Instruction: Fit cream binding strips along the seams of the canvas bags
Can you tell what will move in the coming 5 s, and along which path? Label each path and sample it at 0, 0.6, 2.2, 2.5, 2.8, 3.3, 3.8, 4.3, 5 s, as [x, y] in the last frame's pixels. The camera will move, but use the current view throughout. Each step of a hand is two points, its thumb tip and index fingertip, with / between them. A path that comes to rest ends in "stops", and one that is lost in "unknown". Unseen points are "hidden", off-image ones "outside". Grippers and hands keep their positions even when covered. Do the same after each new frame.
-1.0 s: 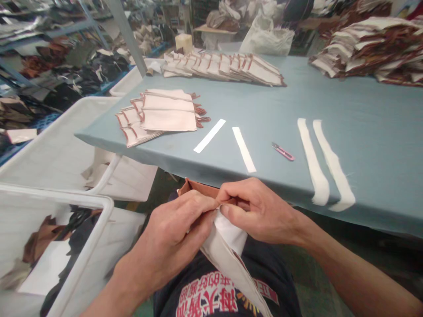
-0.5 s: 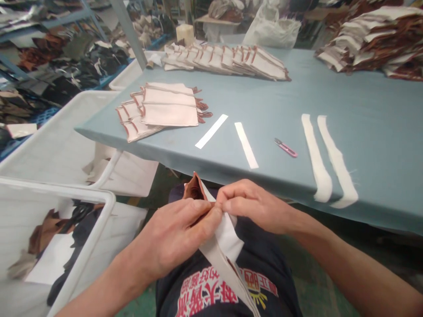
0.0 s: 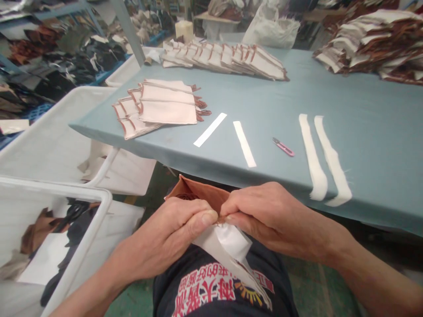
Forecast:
cream canvas bag with brown lining: [213, 233] [222, 230] [211, 240] [211, 256] [215, 254] [223, 249] [232, 241] [230, 230] [229, 240]
left hand: [212, 212]/[205, 242] [231, 207]/[208, 228] [207, 215]/[203, 237] [210, 235]/[204, 253] [219, 235]/[210, 252] [220, 227]/[206, 246] [222, 221]/[221, 232] [196, 193]/[197, 214] [229, 214]/[228, 221]
right hand: [224, 215]/[223, 226] [230, 200]/[224, 209] [284, 241]/[265, 221] [207, 214]/[199, 224] [217, 215]/[230, 235] [217, 221]/[233, 234] [234, 207]/[235, 223] [242, 193]/[260, 210] [236, 216]/[246, 212]

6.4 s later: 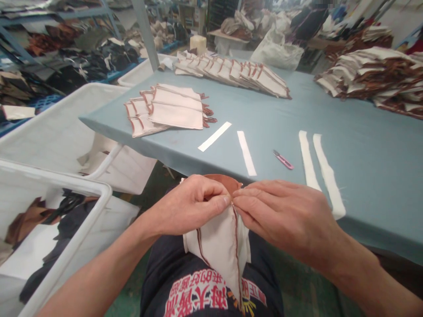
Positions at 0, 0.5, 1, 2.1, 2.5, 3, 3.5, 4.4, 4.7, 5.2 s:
cream canvas bag with brown lining: [219, 236] [218, 237] [218, 240] [219, 244] [220, 245] [214, 248] [220, 253] [246, 242] [236, 241] [229, 251]
left hand: [227, 201]/[209, 213] [229, 209]/[229, 218] [235, 212]/[223, 221] [224, 214]/[230, 226] [226, 210]/[221, 220] [209, 209]/[203, 223] [207, 211]/[205, 221] [224, 211]/[238, 208] [221, 208]/[231, 207] [222, 214]/[215, 219]
right hand: [237, 204]/[238, 215] [243, 198]/[242, 211] [241, 206]/[241, 215] [236, 213]/[238, 216] [233, 209]/[232, 211] [223, 209]/[223, 221] [221, 217]/[225, 225] [243, 214]/[249, 215] [229, 205]/[240, 212] [234, 213]/[230, 224]

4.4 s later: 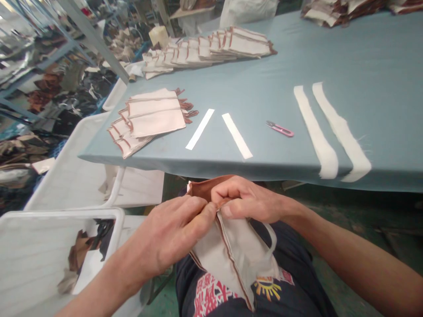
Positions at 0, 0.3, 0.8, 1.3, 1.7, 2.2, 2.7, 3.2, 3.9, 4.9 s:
cream canvas bag with brown lining: [230, 247] [226, 244] [216, 259] [200, 270] [205, 283] [210, 300] [224, 260] [216, 256] [214, 255] [214, 263]
left hand: [203, 218]/[219, 209] [205, 212]/[215, 208] [201, 221]/[201, 226] [199, 231]/[190, 249] [203, 230]/[192, 253] [229, 267]/[190, 261] [218, 233]/[205, 229] [205, 223]/[210, 228] [200, 227]/[205, 228] [216, 219]/[216, 221]
right hand: [224, 215]/[233, 214] [212, 206]/[228, 210] [216, 216]/[216, 227] [201, 234]/[227, 233] [193, 232]/[236, 229] [220, 231]/[240, 251] [243, 187]/[253, 200] [227, 187]/[234, 199] [230, 188]/[236, 199] [213, 213]/[234, 212]

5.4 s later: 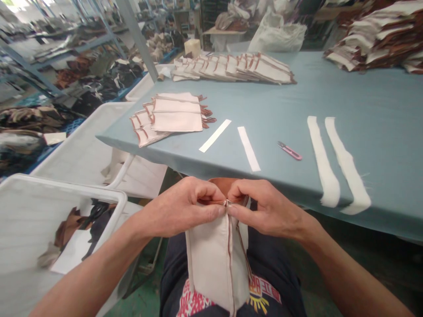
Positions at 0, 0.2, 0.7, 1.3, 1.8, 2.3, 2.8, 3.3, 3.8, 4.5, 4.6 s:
cream canvas bag with brown lining: [217, 248] [215, 249] [211, 252] [210, 253] [206, 251] [202, 255] [199, 257] [197, 252] [205, 232] [220, 228] [220, 229]
left hand: [225, 212]/[223, 220] [222, 214]/[220, 224] [218, 212]/[219, 225] [222, 209]/[213, 224] [217, 203]/[205, 221] [210, 221]/[208, 223] [198, 215]/[196, 226] [193, 206]/[197, 215] [199, 196]/[198, 208] [209, 202]/[220, 202] [208, 203]/[221, 204]
right hand: [227, 206]/[237, 212] [229, 207]/[230, 208] [228, 206]/[232, 211] [221, 209]/[232, 216] [219, 213]/[227, 215] [213, 213]/[224, 219] [213, 215]/[217, 214] [213, 209]/[218, 212] [217, 203]/[220, 206] [222, 198]/[226, 206] [224, 199]/[229, 207]

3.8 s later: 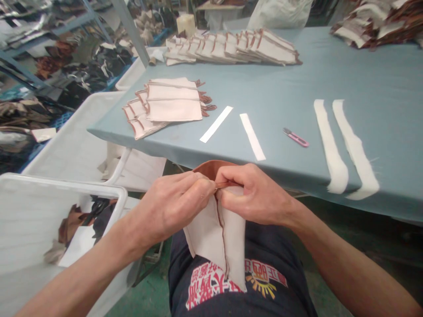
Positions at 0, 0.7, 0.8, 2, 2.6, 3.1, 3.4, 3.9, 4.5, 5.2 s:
cream canvas bag with brown lining: [215, 227] [232, 222] [232, 224] [228, 237] [236, 243] [233, 242] [233, 242] [228, 245] [218, 250] [220, 236]
left hand: [207, 189]/[205, 202] [219, 195]/[230, 194] [217, 196]/[232, 197] [239, 192]/[230, 205] [221, 199]/[225, 212] [225, 206]/[222, 211] [221, 205]/[223, 211] [229, 203]/[225, 220] [227, 202]/[222, 220] [214, 187]/[198, 200]
right hand: [226, 195]/[230, 198] [233, 190]/[237, 198] [234, 190]/[240, 199] [238, 185]/[259, 205] [250, 183]/[254, 197] [244, 181]/[245, 192] [247, 180]/[244, 192] [231, 207]/[236, 203] [241, 195]/[238, 208] [223, 180]/[224, 190]

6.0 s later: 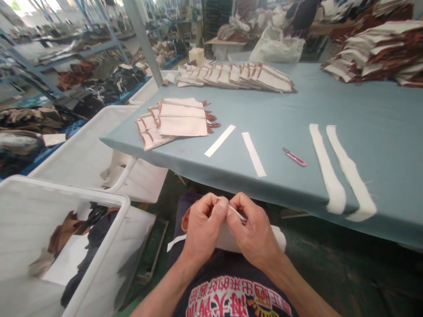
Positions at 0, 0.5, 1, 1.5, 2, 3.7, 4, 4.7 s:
cream canvas bag with brown lining: [228, 233] [237, 223] [243, 206] [230, 194] [221, 201] hidden [238, 242] [229, 229]
short cream binding strip: [254, 154] [254, 154] [254, 154] [255, 158] [252, 148] [248, 207] [241, 207] [241, 225]
left hand: [224, 200]/[222, 218] [234, 206]/[235, 225] [241, 194]/[239, 210] [231, 185]/[229, 201] [219, 188]/[217, 204] unknown
right hand: [227, 206]/[235, 219] [241, 230]/[245, 230] [261, 154]/[264, 149] [252, 136]/[250, 138] [256, 132]/[255, 142] [246, 198]/[242, 208] [239, 198]/[240, 213] [245, 218]/[250, 235]

